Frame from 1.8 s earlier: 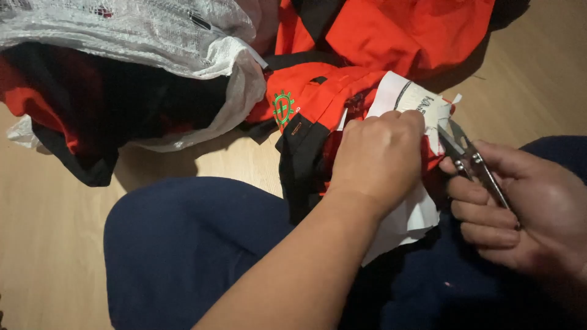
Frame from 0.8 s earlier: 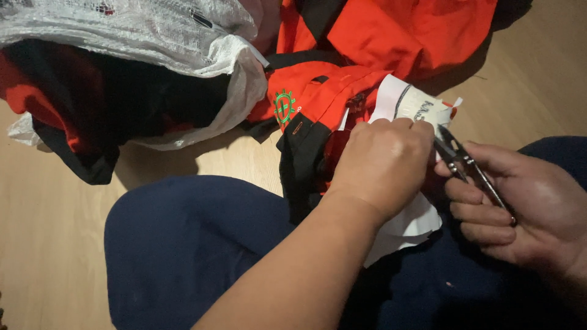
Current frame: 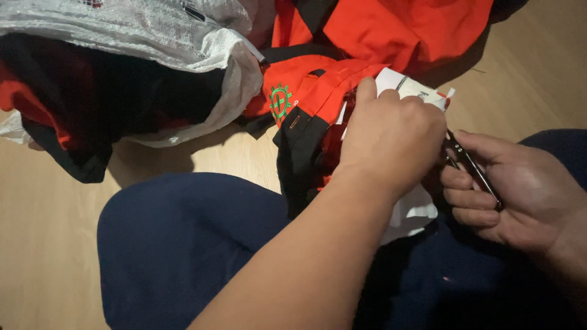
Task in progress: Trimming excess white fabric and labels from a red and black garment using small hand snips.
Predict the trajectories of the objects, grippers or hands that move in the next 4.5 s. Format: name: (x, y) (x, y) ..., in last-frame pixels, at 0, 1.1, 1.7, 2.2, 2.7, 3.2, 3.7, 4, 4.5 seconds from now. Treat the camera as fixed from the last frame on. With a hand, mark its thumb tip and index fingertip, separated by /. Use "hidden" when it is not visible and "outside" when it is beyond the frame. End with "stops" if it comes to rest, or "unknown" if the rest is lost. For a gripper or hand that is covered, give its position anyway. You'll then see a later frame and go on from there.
small black thread snips: (471, 167) (460, 155) (461, 154) (470, 153) (464, 153) (469, 152) (470, 151) (464, 153) (470, 147)
left hand: (421, 129)/(419, 137) (403, 123)/(407, 130) (410, 132)/(412, 134) (401, 124)/(408, 125) (408, 132)/(415, 138) (411, 135)/(408, 129) (423, 137)/(423, 140) (429, 133)/(425, 138) (429, 136)/(422, 141)
right hand: (450, 137)/(458, 164) (449, 126)/(428, 156) (450, 126)/(433, 154) (468, 123)/(446, 156) (455, 128)/(438, 154) (463, 127)/(437, 153) (458, 120)/(462, 163) (456, 124)/(471, 174) (464, 123)/(451, 152)

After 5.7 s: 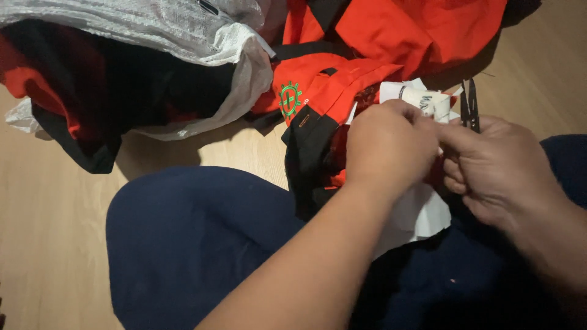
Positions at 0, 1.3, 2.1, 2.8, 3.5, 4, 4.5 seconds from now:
small black thread snips: (471, 112) hidden hidden (411, 126) (408, 116) (417, 115) (415, 114)
red and black garment with white label backing: (365, 88) (378, 76) (366, 81) (364, 81) (365, 78) stops
left hand: (421, 121)/(423, 127) (377, 72)/(372, 90) (347, 88)/(339, 117) (345, 95)/(341, 105) (359, 92)/(356, 102) (371, 101)/(357, 115) (380, 107)/(353, 126)
right hand: (421, 122)/(455, 143) (443, 78)/(414, 109) (380, 114)/(382, 135) (397, 111)/(385, 130) (397, 98)/(389, 131) (411, 106)/(408, 127) (408, 107)/(405, 133)

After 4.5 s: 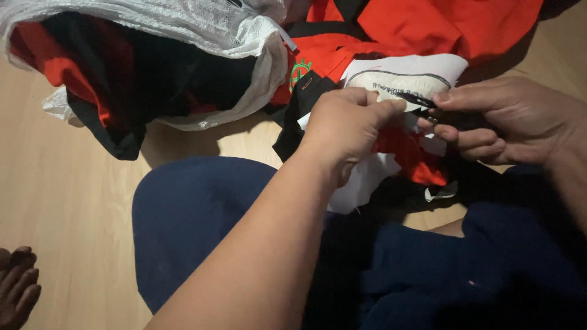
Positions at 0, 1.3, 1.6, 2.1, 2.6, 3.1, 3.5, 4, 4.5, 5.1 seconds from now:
small black thread snips: (438, 111) (437, 115) (434, 115) (432, 114) (425, 115) (425, 115) (422, 113) (432, 116) (419, 110) (419, 116)
left hand: (402, 102)/(373, 121) (390, 89)/(392, 94) (382, 112)/(384, 113) (385, 112)/(383, 103) (377, 104)/(383, 119) (375, 119)/(378, 118) (377, 118)/(370, 125) (378, 122)/(379, 114) (379, 112)/(368, 100) (380, 122)/(386, 122)
right hand: (431, 103)/(426, 130) (424, 104)/(421, 124) (419, 107)/(418, 129) (420, 108)/(417, 126) (412, 109)/(420, 124) (415, 105)/(424, 112) (410, 105)/(398, 125) (415, 105)/(418, 133) (408, 103)/(407, 124) (407, 109)/(420, 131)

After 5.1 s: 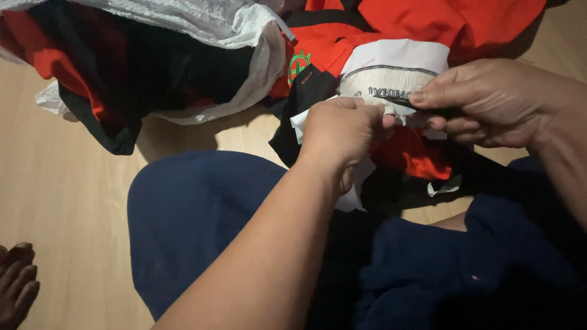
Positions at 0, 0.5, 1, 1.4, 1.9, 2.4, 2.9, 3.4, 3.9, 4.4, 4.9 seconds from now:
small black thread snips: (422, 108) (421, 106) (421, 112) (424, 111) (418, 114) (418, 112) (422, 113) (419, 116) (417, 106) (410, 87) (415, 89)
left hand: (381, 115)/(388, 115) (378, 109)/(370, 117) (382, 115)/(369, 119) (384, 120)/(379, 125) (381, 124)/(370, 124) (388, 111)/(372, 95) (389, 116)/(381, 114) (369, 81)/(347, 90) (371, 86)/(355, 95) (362, 66)/(363, 93) (382, 69)/(363, 85)
right hand: (409, 101)/(423, 123) (405, 99)/(421, 117) (403, 104)/(412, 123) (411, 102)/(413, 123) (406, 105)/(410, 122) (406, 103)/(412, 114) (410, 101)/(410, 118) (411, 104)/(407, 127) (409, 91)/(409, 105) (401, 71)/(404, 87) (403, 67)/(406, 90)

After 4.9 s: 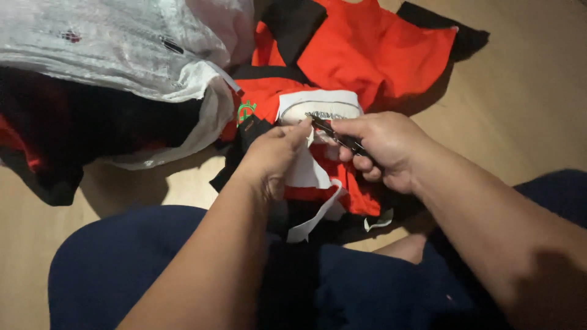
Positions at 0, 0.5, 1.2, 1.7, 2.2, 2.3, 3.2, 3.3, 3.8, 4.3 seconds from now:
small black thread snips: (341, 138) (341, 138) (342, 131) (340, 131) (340, 130) (341, 130) (346, 118) (346, 121) (345, 124) (336, 128)
left hand: (312, 120)/(303, 131) (318, 125)/(313, 128) (329, 133)/(317, 127) (305, 139)/(305, 131) (293, 141)/(291, 141) (294, 138)/(291, 141) (314, 121)/(315, 141) (318, 126)/(301, 147) (316, 134)/(313, 128) (305, 107)/(317, 123)
right hand: (327, 120)/(335, 138) (332, 121)/(336, 138) (339, 120)/(339, 136) (336, 118)/(338, 137) (330, 119)/(339, 135) (333, 119)/(339, 134) (338, 108)/(338, 122) (337, 113)/(337, 124) (334, 116)/(333, 124) (331, 118)/(332, 133)

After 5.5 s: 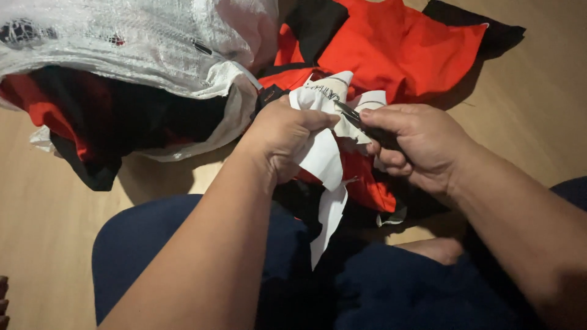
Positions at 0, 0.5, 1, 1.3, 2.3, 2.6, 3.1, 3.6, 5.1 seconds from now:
small black thread snips: (367, 126) (375, 113) (373, 118) (376, 115) (372, 113) (376, 113) (367, 113) (367, 118) (362, 124)
left hand: (340, 120)/(349, 77) (349, 108)/(346, 94) (347, 115)/(345, 102) (355, 118)/(342, 97) (351, 136)/(359, 112) (358, 94)/(356, 104) (331, 118)/(326, 101) (338, 116)/(337, 104) (336, 99)/(341, 110)
right hand: (361, 116)/(357, 125) (370, 100)/(375, 110) (367, 109)/(371, 117) (371, 104)/(374, 113) (368, 106)/(369, 122) (369, 101)/(369, 116) (361, 102)/(364, 119) (364, 106)/(367, 125) (350, 113)/(361, 124)

